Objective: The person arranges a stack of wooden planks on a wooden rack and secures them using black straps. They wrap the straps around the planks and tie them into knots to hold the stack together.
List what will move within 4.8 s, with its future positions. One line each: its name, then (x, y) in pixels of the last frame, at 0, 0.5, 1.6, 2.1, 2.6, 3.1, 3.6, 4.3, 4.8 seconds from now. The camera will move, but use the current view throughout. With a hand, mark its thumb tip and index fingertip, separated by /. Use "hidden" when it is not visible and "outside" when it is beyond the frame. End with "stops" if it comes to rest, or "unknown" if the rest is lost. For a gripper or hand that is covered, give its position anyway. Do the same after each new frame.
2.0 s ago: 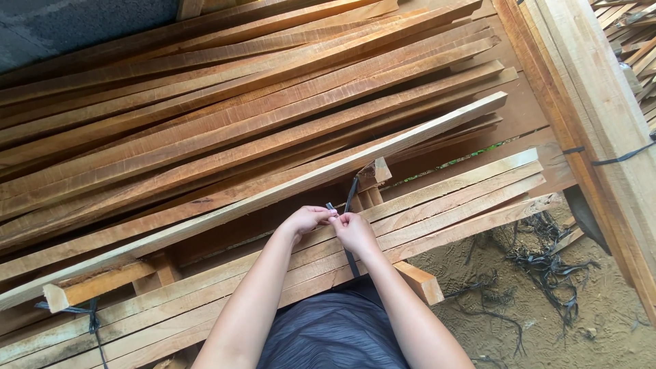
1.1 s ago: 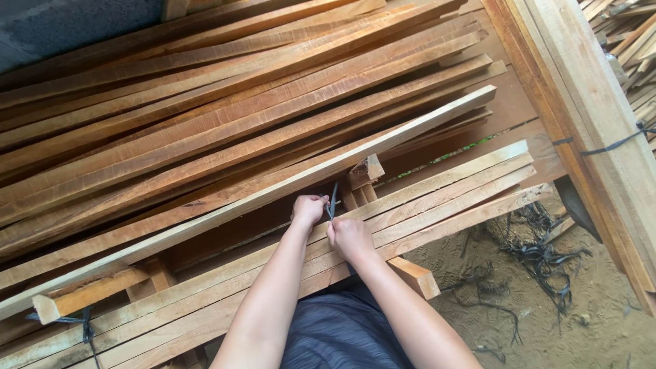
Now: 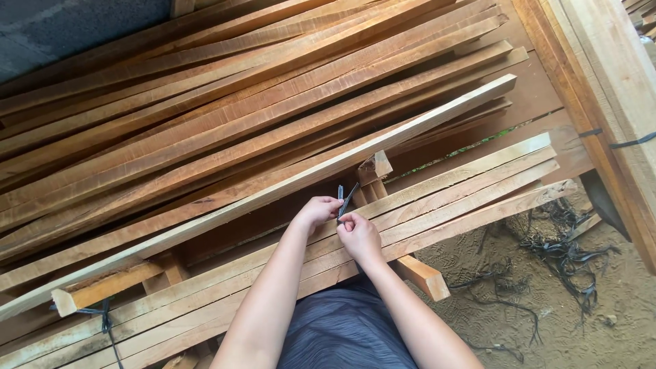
black strap: (341, 210) (342, 212) (337, 213) (343, 227) (348, 223) (355, 215) stops
left hand: (341, 202)/(341, 203) (333, 196)/(339, 204) (324, 201)/(325, 197) (333, 216)/(338, 219) (338, 223)/(343, 221) (313, 300)/(286, 261) (307, 293)/(288, 261) (271, 318)/(252, 287) (278, 329)/(240, 309)
right hand: (343, 229)/(341, 226) (344, 223)/(339, 226) (343, 226)/(339, 236) (334, 205)/(342, 210) (337, 202)/(338, 208) (325, 291)/(331, 241) (339, 284)/(330, 243) (342, 280)/(329, 233) (347, 275)/(337, 227)

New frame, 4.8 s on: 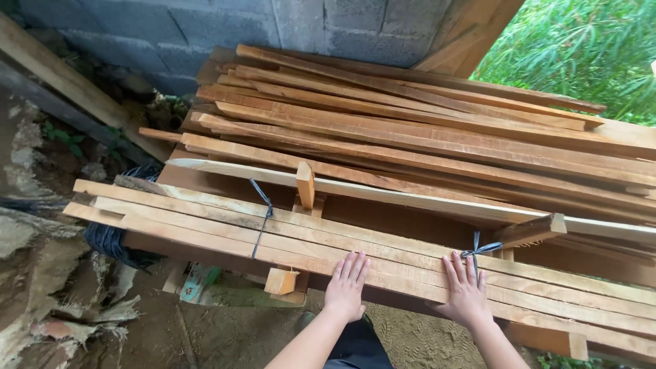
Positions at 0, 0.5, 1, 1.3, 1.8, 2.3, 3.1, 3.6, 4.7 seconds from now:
bundle of wooden planks: (364, 261) (364, 261) (364, 261) (337, 261) (323, 252) (347, 244) (369, 248) (369, 241) (406, 269)
black strap: (476, 254) (476, 254) (476, 254) (476, 254) (476, 254) (476, 254) (476, 254) (476, 254) (478, 298)
left hand: (363, 304)/(364, 258) (343, 292)/(347, 293) (220, 266)/(228, 271) (215, 242)/(230, 243) (216, 244)/(233, 245) (250, 286)/(262, 288) (335, 249)/(343, 257) (328, 245)/(342, 251) (502, 276)/(463, 279)
right hand: (427, 306)/(446, 256) (408, 296)/(431, 251) (241, 224)/(258, 206) (228, 221)/(255, 216) (222, 220)/(243, 224) (331, 245)/(333, 216) (380, 240)/(390, 239) (383, 249)/(398, 235) (519, 290)/(481, 291)

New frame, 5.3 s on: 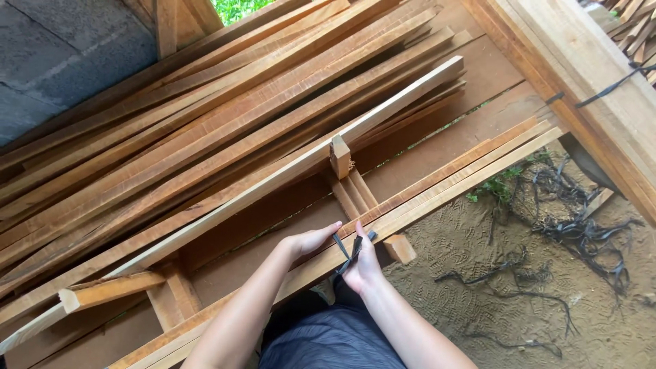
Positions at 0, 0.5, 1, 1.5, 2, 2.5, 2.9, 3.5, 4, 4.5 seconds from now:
bundle of wooden planks: (251, 297) (239, 312) (236, 309) (209, 321) (181, 344) (169, 354) (175, 352) (232, 317) (221, 293) (225, 271)
black strap: (348, 250) (319, 203) stops
left hand: (345, 223)/(332, 239) (310, 242)/(308, 237) (241, 280)/(246, 288) (213, 288)/(220, 291) outside outside/(126, 361) outside (228, 344)/(238, 326) (207, 310)/(236, 293) (202, 293)/(237, 275)
right hand: (360, 221)/(338, 227) (348, 258)/(333, 293) (264, 308)/(268, 270) (254, 297)/(266, 270) outside/(114, 350) outside/(120, 368) (100, 363)/(131, 352) (242, 283)/(271, 280) (215, 264)/(260, 257) (208, 263)/(244, 236)

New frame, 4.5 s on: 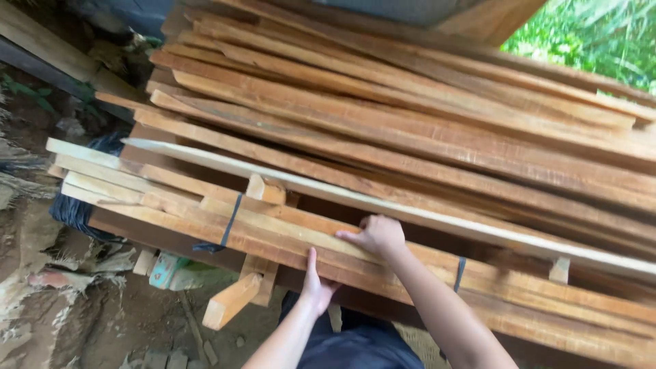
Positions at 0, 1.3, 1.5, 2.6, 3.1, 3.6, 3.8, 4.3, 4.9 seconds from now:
bundle of wooden planks: (343, 256) (355, 265) (355, 263) (349, 257) (338, 259) (337, 251) (338, 254) (337, 259) (327, 279)
left hand: (308, 251)/(329, 254) (431, 254)/(409, 251) (434, 254)/(413, 254) (363, 239)/(356, 231) (312, 241)/(291, 223) (304, 233)/(272, 218) (305, 231)/(275, 217) (326, 285)/(309, 282) (324, 302)/(321, 290)
right hand: (335, 237)/(367, 236) (481, 312)/(448, 300) (487, 313)/(455, 302) (390, 248)/(401, 243) (356, 238)/(370, 241) (327, 233)/(347, 241) (340, 232)/(354, 239) (356, 245)/(374, 252) (352, 315)/(377, 282)

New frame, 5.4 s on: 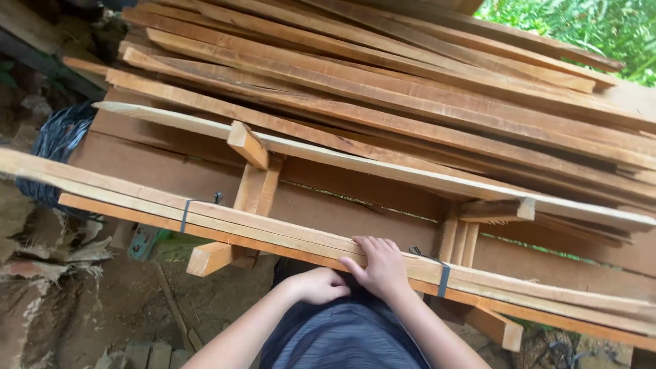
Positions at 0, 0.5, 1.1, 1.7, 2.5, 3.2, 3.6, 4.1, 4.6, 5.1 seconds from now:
bundle of wooden planks: (313, 248) (323, 249) (327, 253) (335, 258) (312, 247) (299, 245) (296, 246) (297, 220) (309, 210) (319, 209)
left hand: (345, 292)/(341, 300) (370, 237)/(352, 245) (428, 253)/(411, 257) (466, 273)/(439, 262) (288, 253)/(297, 253) (252, 235)/(274, 228) (245, 236)/(267, 236) (265, 213)/(281, 227) (263, 206)/(285, 209) (338, 244)/(339, 263)
right hand: (343, 260)/(354, 240) (383, 242)/(396, 253) (438, 304)/(420, 303) (500, 284)/(451, 272) (324, 253)/(338, 229) (278, 235)/(289, 225) (317, 226)/(326, 240) (325, 203)/(346, 219) (325, 198)/(359, 203) (385, 245)/(375, 254)

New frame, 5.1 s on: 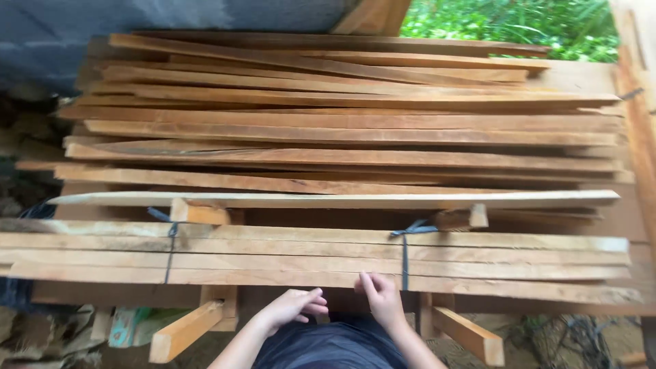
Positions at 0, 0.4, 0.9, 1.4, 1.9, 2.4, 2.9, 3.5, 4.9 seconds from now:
bundle of wooden planks: (292, 256) (291, 265) (298, 267) (301, 267) (290, 259) (287, 264) (286, 263) (288, 267) (369, 305)
left hand: (317, 288)/(324, 305) (366, 294)/(357, 230) (385, 258)/(356, 239) (388, 257)/(358, 240) (272, 283)/(282, 290) (235, 268)/(261, 267) (237, 268)/(263, 270) (238, 274)/(251, 270) (312, 360)/(322, 313)
right hand: (363, 277)/(356, 287) (412, 266)/(390, 262) (434, 269)/(409, 270) (436, 272)/(413, 270) (322, 282)/(325, 262) (278, 255)/(304, 232) (279, 248)/(301, 230) (334, 248)/(350, 233) (474, 286)/(476, 243)

